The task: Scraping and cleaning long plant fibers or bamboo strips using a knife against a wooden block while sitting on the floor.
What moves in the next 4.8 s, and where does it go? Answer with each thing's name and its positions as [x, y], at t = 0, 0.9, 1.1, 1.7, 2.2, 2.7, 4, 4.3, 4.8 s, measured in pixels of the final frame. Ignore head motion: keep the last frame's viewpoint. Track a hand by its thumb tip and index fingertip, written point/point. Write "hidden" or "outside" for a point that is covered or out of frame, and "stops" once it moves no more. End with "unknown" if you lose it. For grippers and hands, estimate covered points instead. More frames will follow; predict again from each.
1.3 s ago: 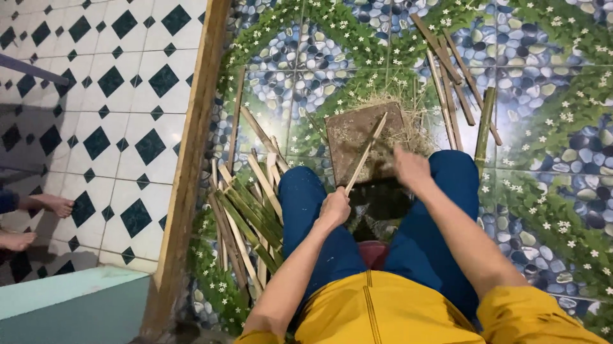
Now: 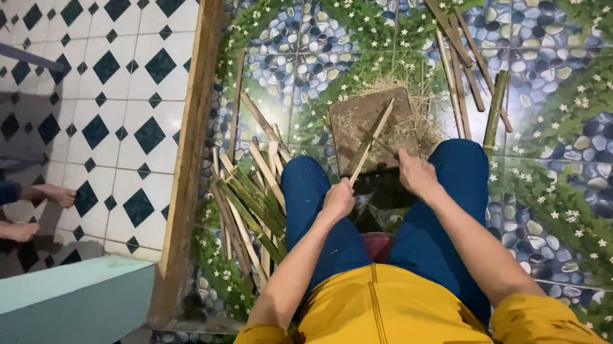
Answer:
dark-bladed knife: [384, 147] [391, 137] [388, 142] [380, 158] [377, 122] [385, 104] [390, 117] [355, 174] [360, 161]
left hand: [347, 193]/[348, 188] [349, 197]/[355, 192] [353, 200]/[365, 174] [353, 189]/[357, 190] [348, 191]/[351, 190] stops
right hand: [401, 168]/[403, 164] [408, 154]/[412, 153] [403, 170]/[405, 164] [397, 183]/[395, 173] [395, 153]/[395, 145] [398, 142]/[401, 130] [409, 143]/[407, 142] [385, 188]/[384, 187] [381, 174]/[384, 176]

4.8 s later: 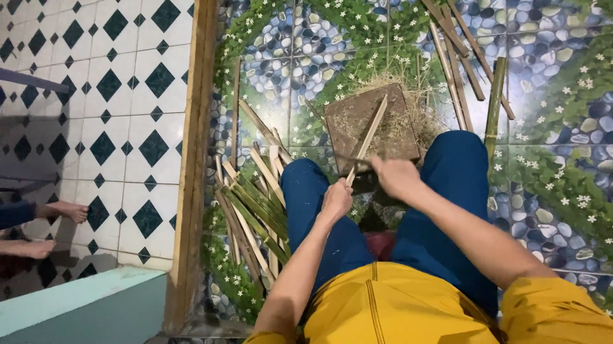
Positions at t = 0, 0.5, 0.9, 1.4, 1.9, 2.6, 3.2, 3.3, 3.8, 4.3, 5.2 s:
dark-bladed knife: [356, 160] [368, 130] [391, 113] [378, 126] [389, 105] [367, 149] [378, 124] [388, 109] [397, 101] [379, 140] [381, 143]
left hand: [353, 187]/[353, 186] [351, 188]/[349, 182] [346, 189]/[348, 184] [348, 189]/[352, 188] [347, 187]/[352, 188] [343, 181]/[343, 179] [346, 184]/[346, 178] [349, 183]/[346, 178] [349, 188]/[348, 182] stops
right hand: [378, 171]/[381, 172] [396, 150]/[395, 146] [403, 135]/[406, 132] [400, 154]/[398, 134] [408, 137]/[409, 122] [388, 169]/[387, 162] [395, 145]/[397, 144] [405, 133]/[407, 130] [414, 126]/[417, 125] [399, 160]/[399, 159] [399, 163]/[397, 152]

